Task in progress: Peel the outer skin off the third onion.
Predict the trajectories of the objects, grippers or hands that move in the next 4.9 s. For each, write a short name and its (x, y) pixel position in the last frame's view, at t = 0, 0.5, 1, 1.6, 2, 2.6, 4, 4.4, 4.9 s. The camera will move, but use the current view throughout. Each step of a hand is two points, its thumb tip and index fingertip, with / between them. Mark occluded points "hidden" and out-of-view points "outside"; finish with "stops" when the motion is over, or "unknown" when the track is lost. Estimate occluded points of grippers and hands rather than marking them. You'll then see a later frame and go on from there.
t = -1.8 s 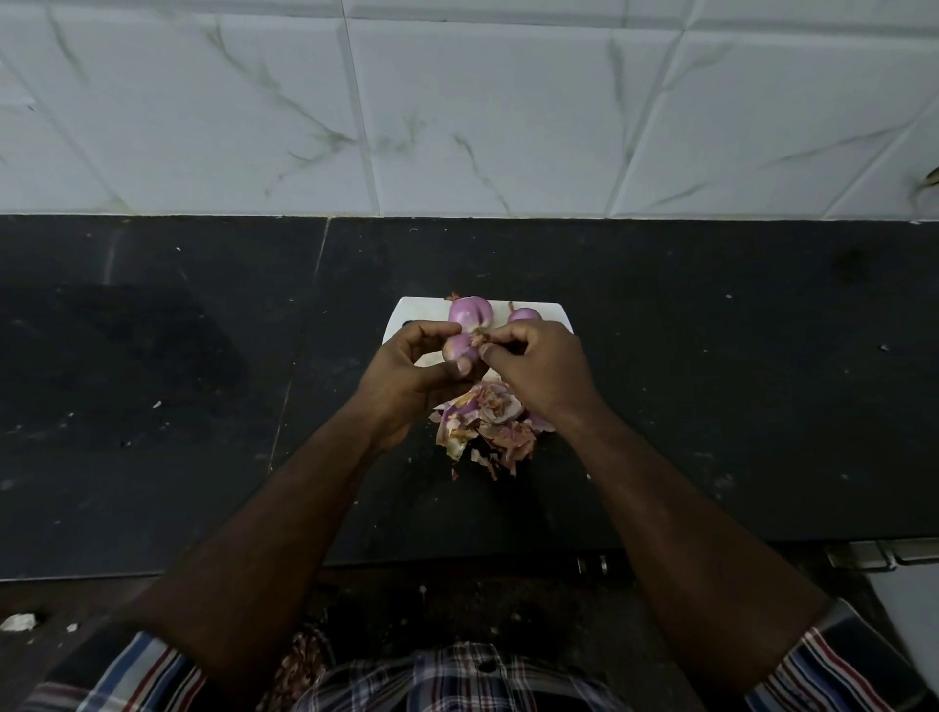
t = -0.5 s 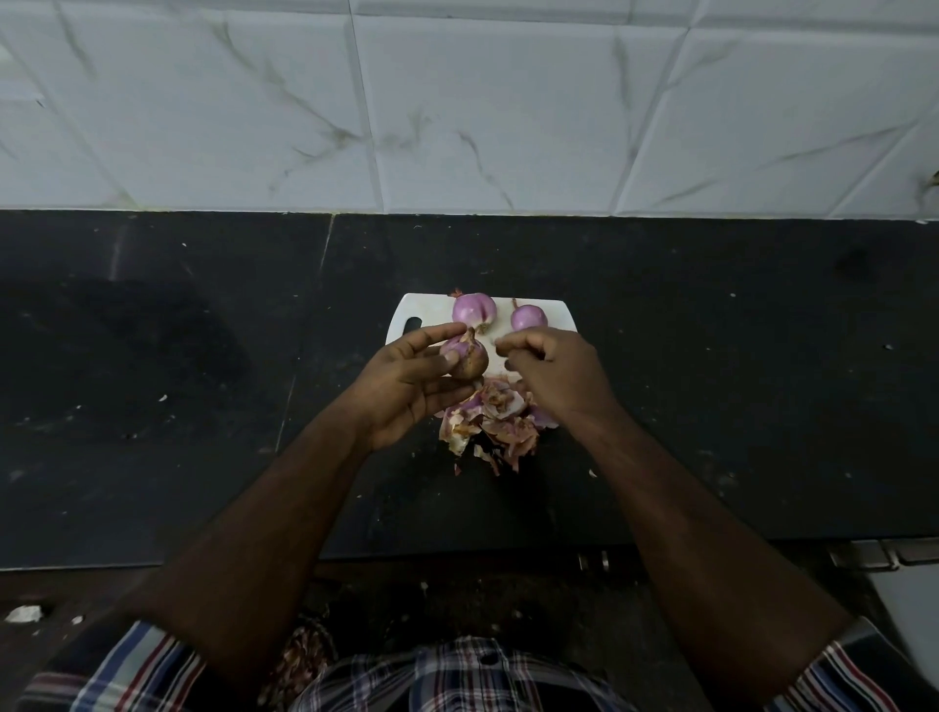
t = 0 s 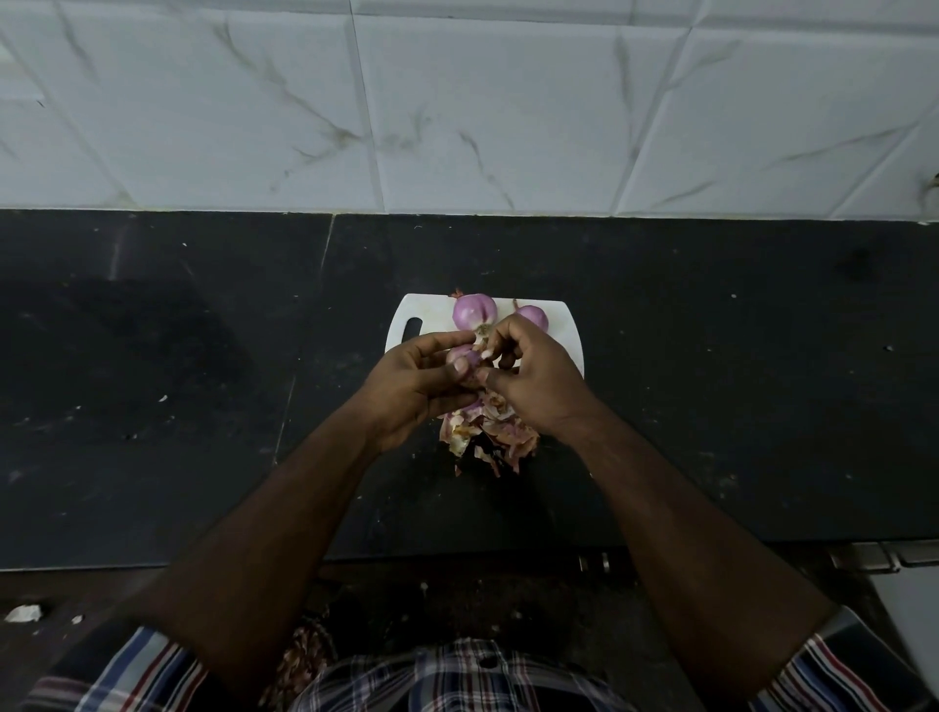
small red onion: (467, 364) (474, 363) (471, 359) (469, 359) (467, 354) (458, 343) (465, 350) (465, 350) (466, 341)
left hand: (469, 366)/(477, 342) (476, 367)/(483, 344) (473, 358)/(478, 340) (473, 359)/(478, 340) (464, 354)/(469, 333) (451, 339)/(456, 325) (470, 345)/(468, 336) (469, 346)/(467, 335) (468, 336)/(468, 327)
right hand: (476, 371)/(486, 355) (486, 369)/(495, 359) (483, 362)/(497, 342) (489, 370)/(488, 354) (500, 366)/(508, 361) (495, 387)/(483, 386) (474, 366)/(480, 347) (475, 364)/(483, 349) (481, 349)/(484, 337)

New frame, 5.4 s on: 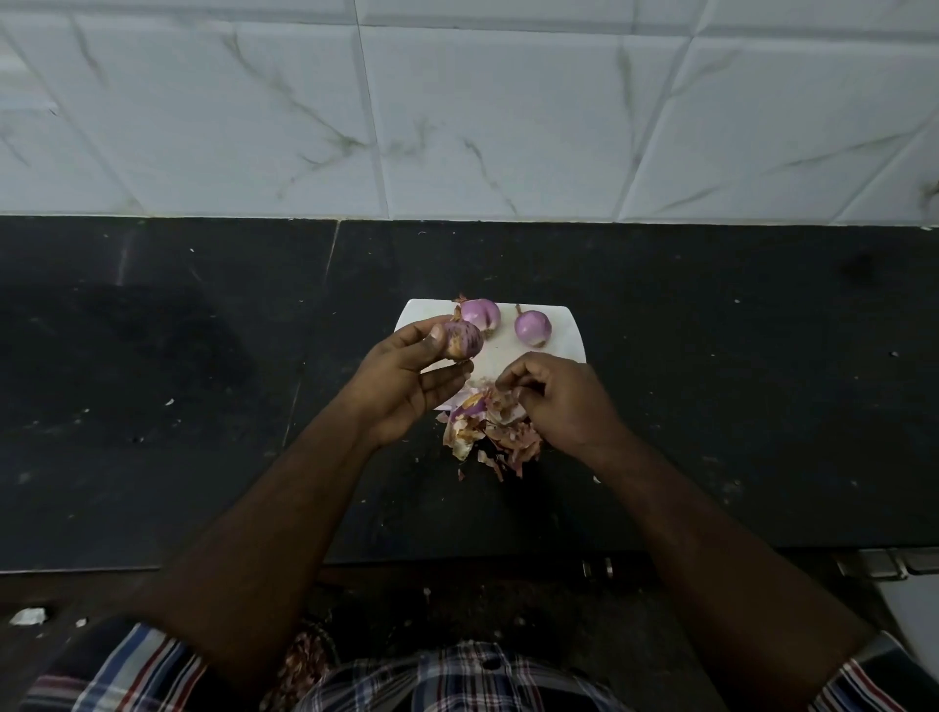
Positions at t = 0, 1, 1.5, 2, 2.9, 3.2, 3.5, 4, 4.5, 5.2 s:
small red onion: (461, 339) (475, 350) (476, 343) (479, 345) (474, 352) (474, 354) (467, 353) (461, 346) (467, 356) (475, 346)
left hand: (444, 334)/(458, 327) (473, 358)/(482, 326) (474, 348)/(482, 321) (484, 352)/(486, 323) (480, 361)/(478, 330) (481, 368)/(481, 335) (475, 364)/(473, 335) (452, 345)/(461, 328) (463, 353)/(472, 337) (465, 344)/(480, 343)
right hand: (519, 390)/(502, 378) (479, 362)/(491, 341) (485, 357)/(505, 335) (482, 366)/(503, 338) (475, 366)/(498, 337) (482, 364)/(500, 341) (484, 370)/(495, 361) (488, 376)/(491, 340) (469, 368)/(477, 345) (475, 366)/(484, 358)

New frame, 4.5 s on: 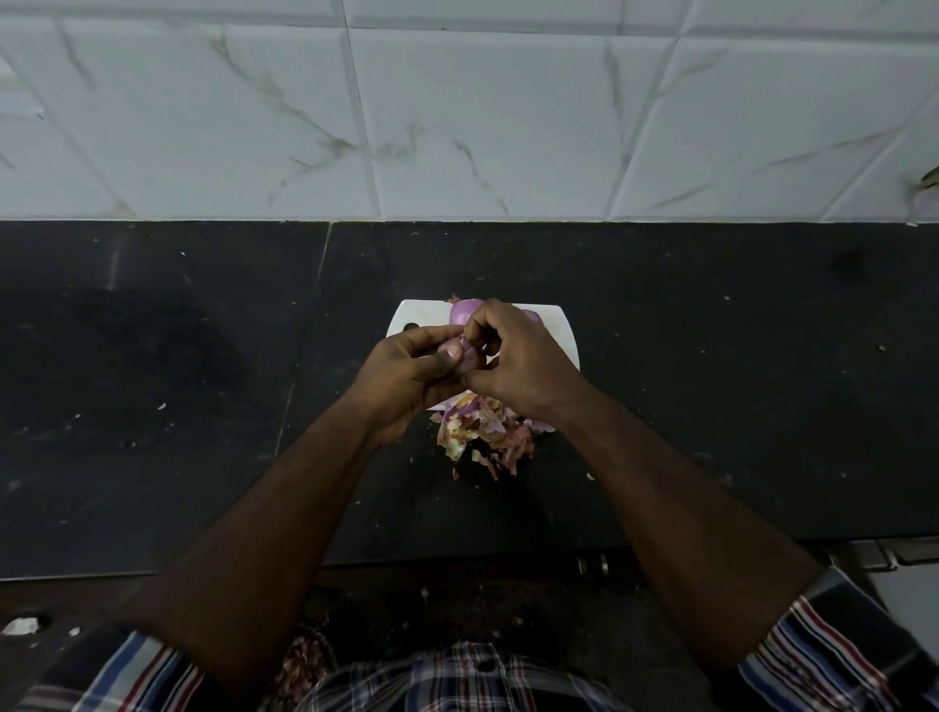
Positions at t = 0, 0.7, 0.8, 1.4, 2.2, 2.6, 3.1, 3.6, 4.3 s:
left hand: (455, 352)/(464, 337) (457, 344)/(472, 342) (453, 336)/(467, 336) (437, 345)/(456, 328) (465, 356)/(472, 328) (453, 347)/(463, 323) (450, 344)/(465, 330) (467, 373)/(473, 340) (467, 370)/(473, 336)
right hand: (461, 367)/(469, 344) (467, 365)/(476, 357) (467, 360)/(470, 351) (480, 354)/(482, 336) (476, 349)/(474, 327) (476, 350)/(480, 329) (498, 353)/(490, 341) (479, 370)/(470, 340) (465, 351)/(472, 335)

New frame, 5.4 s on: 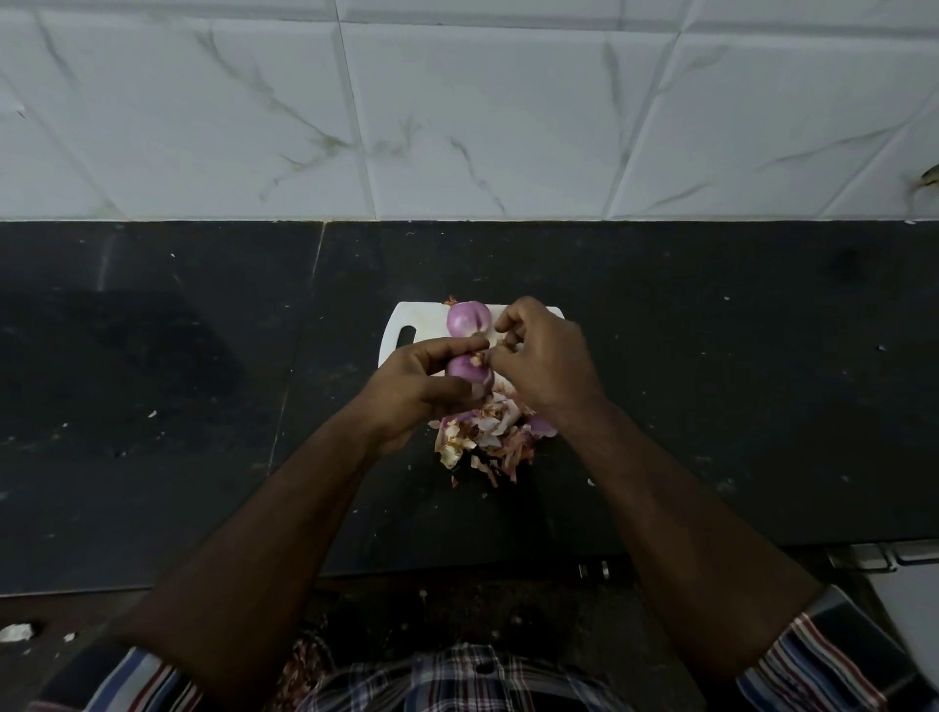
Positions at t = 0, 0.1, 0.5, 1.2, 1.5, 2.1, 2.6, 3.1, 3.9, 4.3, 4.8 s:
small red onion: (469, 374) (470, 370) (460, 377) (420, 328) (424, 349) (445, 365) (456, 363) (458, 361) (457, 373) (451, 381) (437, 376)
left hand: (473, 396)/(488, 347) (472, 392)/(486, 344) (454, 390)/(473, 354) (395, 317)/(449, 317) (408, 340)/(452, 340) (429, 359)/(465, 363) (439, 349)/(473, 358) (443, 351)/(472, 356) (455, 341)/(480, 375) (453, 345)/(471, 371) (437, 334)/(456, 373)
right hand: (489, 349)/(499, 332) (492, 349)/(500, 333) (508, 365)/(499, 360) (507, 381)/(501, 383) (477, 354)/(479, 331) (442, 367)/(453, 329) (441, 355)/(459, 334) (445, 359)/(459, 339) (466, 362)/(464, 358) (482, 369)/(478, 354) (488, 376)/(475, 361)

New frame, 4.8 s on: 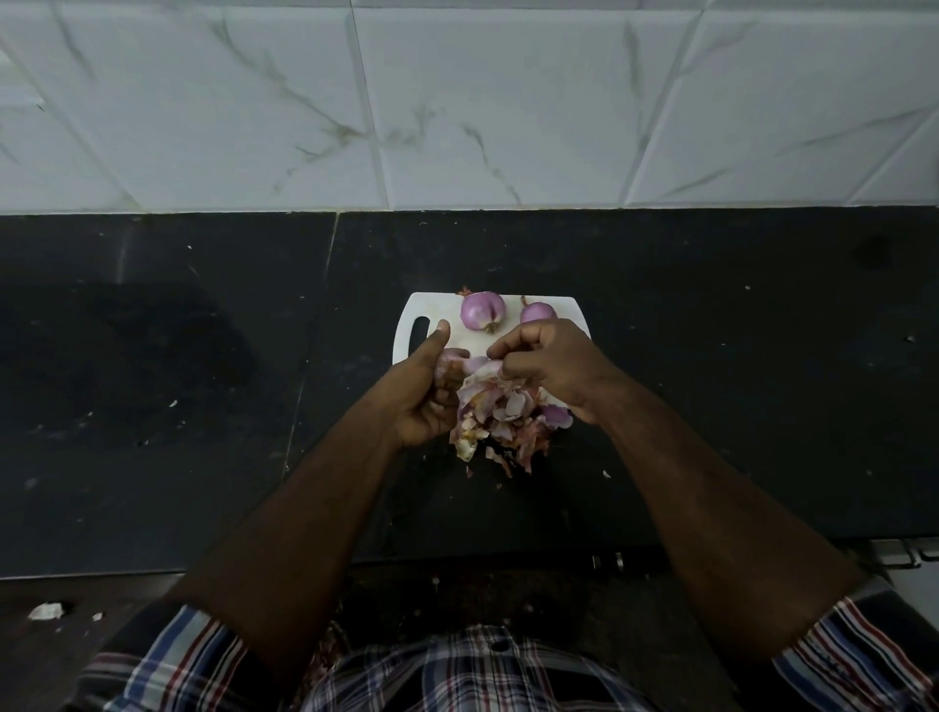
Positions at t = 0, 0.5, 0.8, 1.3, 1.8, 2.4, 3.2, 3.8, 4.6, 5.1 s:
small red onion: (452, 367) (454, 359) (458, 359) (456, 357) (454, 355) (470, 351) (464, 357) (452, 351) (461, 356) (479, 351)
left hand: (452, 325)/(471, 364) (452, 322)/(453, 359) (449, 334)/(462, 361) (445, 332)/(458, 354) (443, 335)/(459, 356) (463, 317)/(475, 350) (456, 321)/(476, 349) (446, 314)/(463, 345) (462, 317)/(469, 351) (472, 356)/(477, 329)
right hand: (504, 367)/(490, 352) (459, 358)/(460, 349) (470, 358)/(468, 353) (467, 358)/(458, 324) (474, 343)/(468, 336) (486, 337)/(481, 330) (497, 351)/(488, 350) (484, 354)/(479, 358) (493, 345)/(489, 328) (505, 343)/(488, 351)

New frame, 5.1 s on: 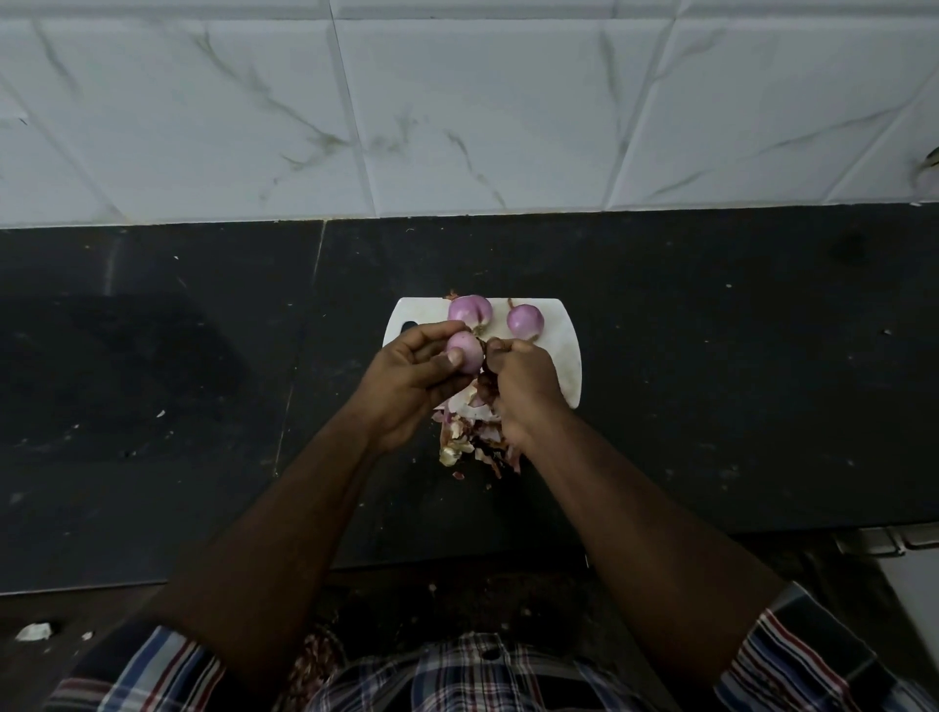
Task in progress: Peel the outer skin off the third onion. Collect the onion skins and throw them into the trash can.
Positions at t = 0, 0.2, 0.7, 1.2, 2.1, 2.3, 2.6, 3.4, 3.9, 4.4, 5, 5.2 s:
small red onion: (465, 352) (455, 350) (454, 345) (452, 343) (441, 326) (448, 326) (441, 340) (441, 340) (441, 340) (441, 340) (441, 340) hidden
pile of onion skins: (478, 427) (478, 427) (478, 427) (478, 427) (478, 427) (478, 427) (470, 430) (486, 445) (472, 452) (457, 437) (434, 374) hidden
left hand: (457, 358)/(462, 331) (451, 362)/(455, 327) (462, 366)/(463, 327) (459, 363)/(457, 328) (450, 327)/(436, 311) (458, 327)/(428, 303) (431, 346)/(417, 334) (470, 411)/(468, 393) (458, 408)/(463, 386) (440, 403)/(443, 378) (424, 345)/(460, 348) unknown
right hand: (490, 344)/(473, 352) (493, 343)/(480, 350) (479, 344)/(470, 333) (472, 335)/(469, 336) (500, 354)/(512, 356) (505, 362)/(516, 344) (474, 390)/(469, 364) (491, 423)/(490, 395) (442, 464)/(479, 399) (438, 440)/(441, 407) (419, 370)/(415, 352) (425, 331)/(422, 329)

